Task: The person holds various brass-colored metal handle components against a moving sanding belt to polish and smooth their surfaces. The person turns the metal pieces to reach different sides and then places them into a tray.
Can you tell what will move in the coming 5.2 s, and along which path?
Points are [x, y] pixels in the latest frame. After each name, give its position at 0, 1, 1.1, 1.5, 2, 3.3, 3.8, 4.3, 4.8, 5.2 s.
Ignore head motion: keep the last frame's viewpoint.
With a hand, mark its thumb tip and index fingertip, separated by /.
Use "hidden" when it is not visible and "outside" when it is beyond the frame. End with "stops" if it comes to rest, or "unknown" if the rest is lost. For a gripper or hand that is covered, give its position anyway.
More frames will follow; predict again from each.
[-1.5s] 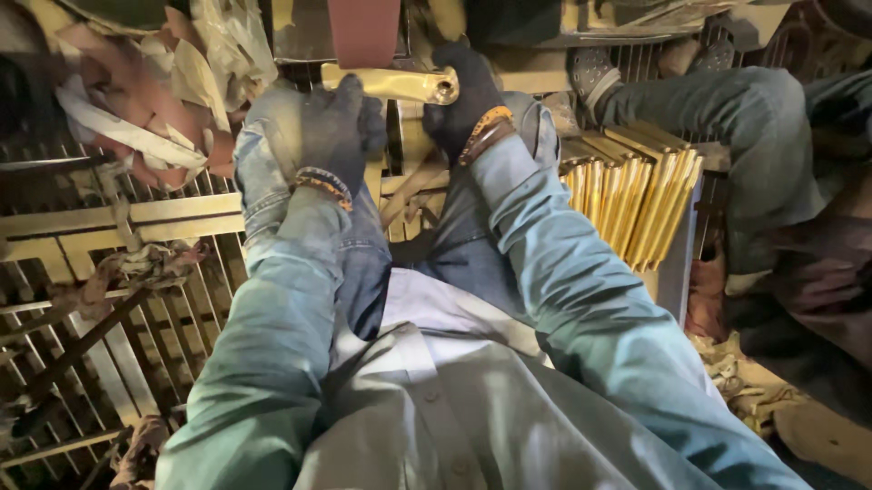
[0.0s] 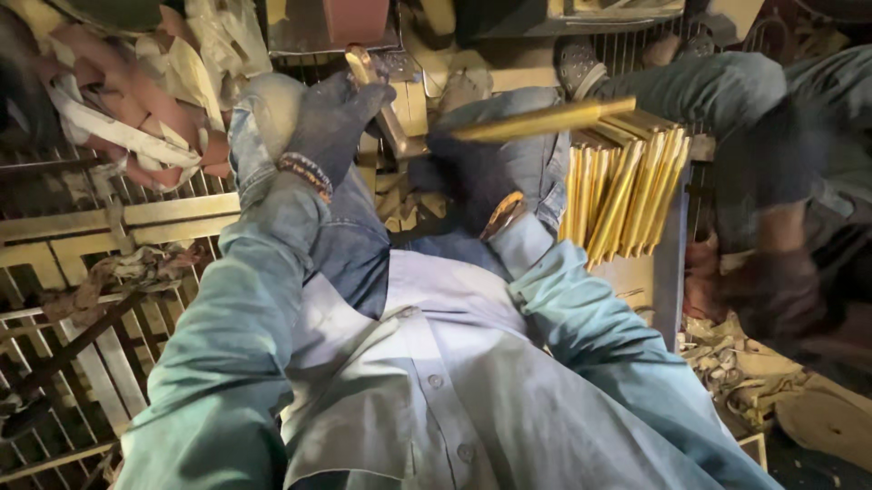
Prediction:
L-shaped brass handle: [484, 132] [470, 70] [465, 69] [504, 99] [434, 56] [492, 100] [429, 27] [399, 14] [412, 10] [434, 12]
left hand: [378, 86]/[384, 98] [382, 95]/[384, 75] [383, 90]/[386, 70] [380, 87]/[393, 82] [363, 57]/[386, 64] [310, 51]/[361, 67] [312, 13]/[337, 44] [266, 16]/[309, 44] [289, 15]/[308, 22] [350, 63]/[334, 58]
right hand: [423, 172]/[431, 133] [441, 87]/[439, 104] [435, 81]/[442, 96] [449, 113]/[462, 95] outside [448, 122]/[454, 93] [413, 48]/[436, 22] [377, 43]/outside [389, 42]/[410, 1] [410, 40]/[438, 1]

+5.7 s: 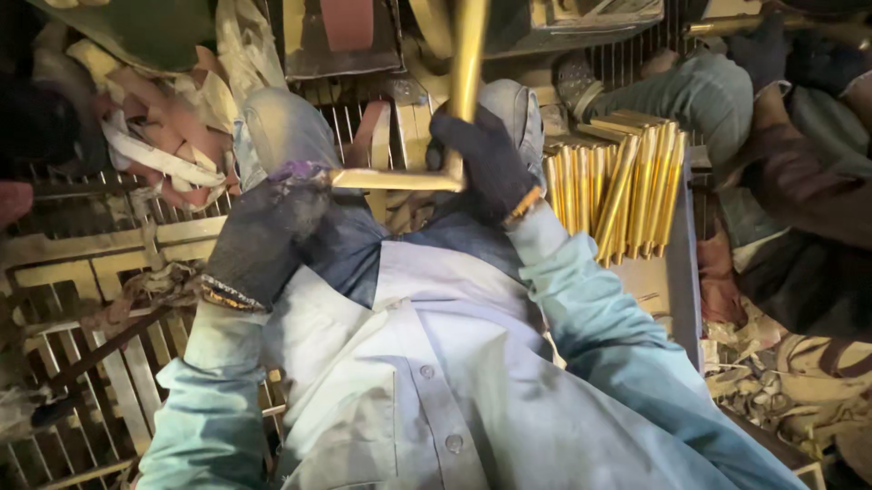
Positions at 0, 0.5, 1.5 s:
L-shaped brass handle: [461, 116] [412, 78] [410, 69]
left hand: [318, 191]/[336, 186] [340, 91]/[345, 96] [341, 73]/[346, 79]
right hand: [438, 120]/[433, 125] [436, 51]/[442, 16] [444, 52]/[440, 32]

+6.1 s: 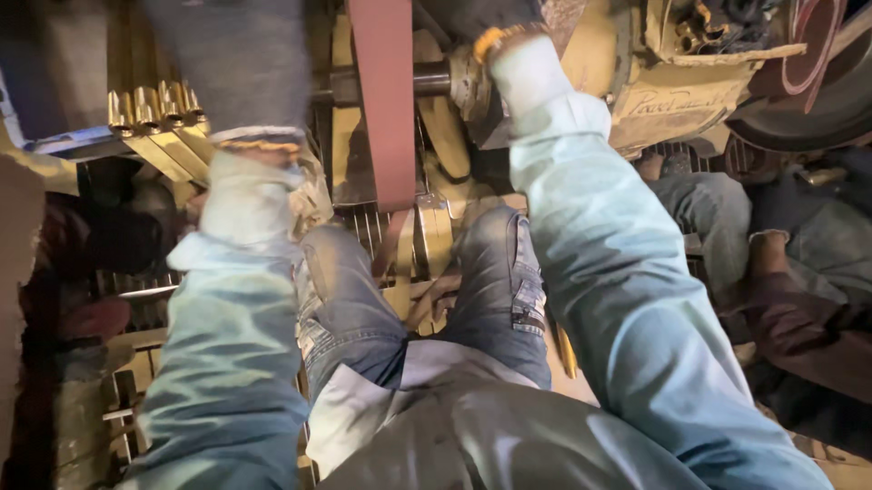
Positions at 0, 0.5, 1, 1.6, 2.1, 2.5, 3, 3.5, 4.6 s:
L-shaped brass handle: hidden hidden [445, 115] [421, 311] [436, 279] [454, 297] [431, 257] [417, 220] [440, 254]

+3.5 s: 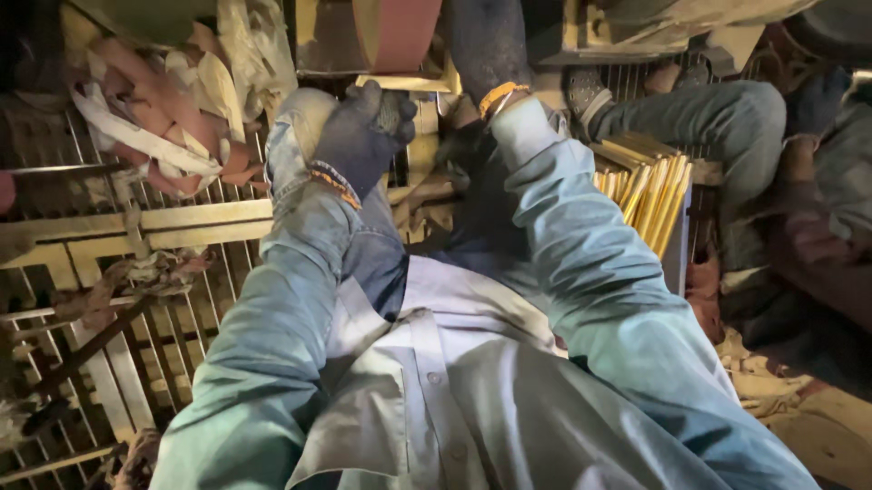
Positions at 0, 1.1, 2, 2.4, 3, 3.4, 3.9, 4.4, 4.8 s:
L-shaped brass handle: [436, 82] [468, 124] [424, 82] [424, 81] [420, 81] [451, 81] [525, 119] [490, 130] [449, 137]
left hand: [367, 82]/[383, 87] [320, 99]/[341, 106] [355, 74]/[383, 90] [353, 72]/[381, 90] [346, 77]/[373, 101] [388, 86]/[412, 98] [461, 178]/[468, 128] [462, 131]/[448, 137] [391, 105]/[409, 104]
right hand: outside/[451, 7] [462, 136]/[466, 112] [442, 75]/[418, 71] [426, 67]/[406, 58] [408, 90]/[407, 52] [432, 93]/[423, 73] [525, 102]/[498, 83] [497, 180]/[490, 159] [485, 160]/[484, 139]

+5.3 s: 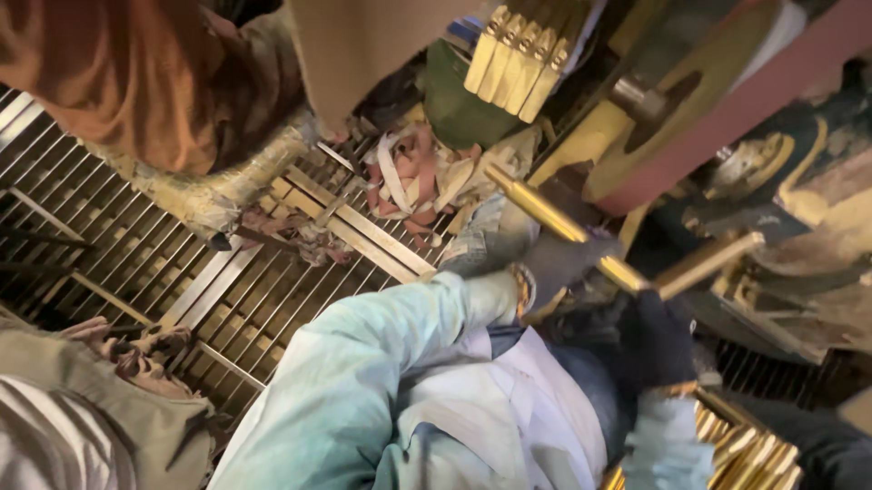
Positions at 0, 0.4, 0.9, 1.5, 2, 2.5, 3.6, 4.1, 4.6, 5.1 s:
L-shaped brass handle: [616, 269] [551, 234] [572, 233] [566, 228] [564, 230] [585, 293] [567, 238] [560, 232] stops
left hand: [618, 245]/[613, 254] [553, 258]/[568, 244] [577, 217]/[585, 221] [581, 223]/[582, 227] [579, 217]/[582, 232] [592, 305]/[606, 280] [581, 249]/[590, 234] [571, 220]/[574, 225] [571, 216]/[572, 230] [570, 217]/[574, 235]
right hand: [625, 318]/[632, 299] [607, 280]/[586, 275] [618, 273]/[610, 255] [597, 282]/[598, 263] [594, 285]/[611, 269] [679, 334]/[705, 300] [606, 283]/[632, 261] [609, 272]/[608, 265] [631, 261]/[611, 274] [615, 271]/[606, 258]

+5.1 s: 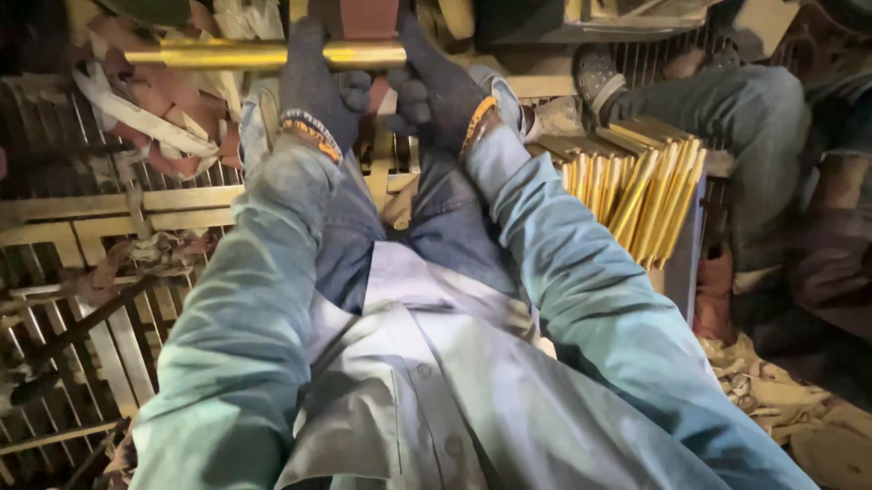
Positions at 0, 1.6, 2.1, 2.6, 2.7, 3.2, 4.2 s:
L-shaped brass handle: hidden hidden [559, 226] [559, 226] [559, 226] [514, 208] [441, 134]
right hand: [401, 59]/[385, 45] [351, 132]/[350, 132] [305, 197]/[284, 149] [440, 222]/[448, 173] [530, 206]/[545, 180] [502, 213]/[525, 200] [486, 114]/[500, 89]

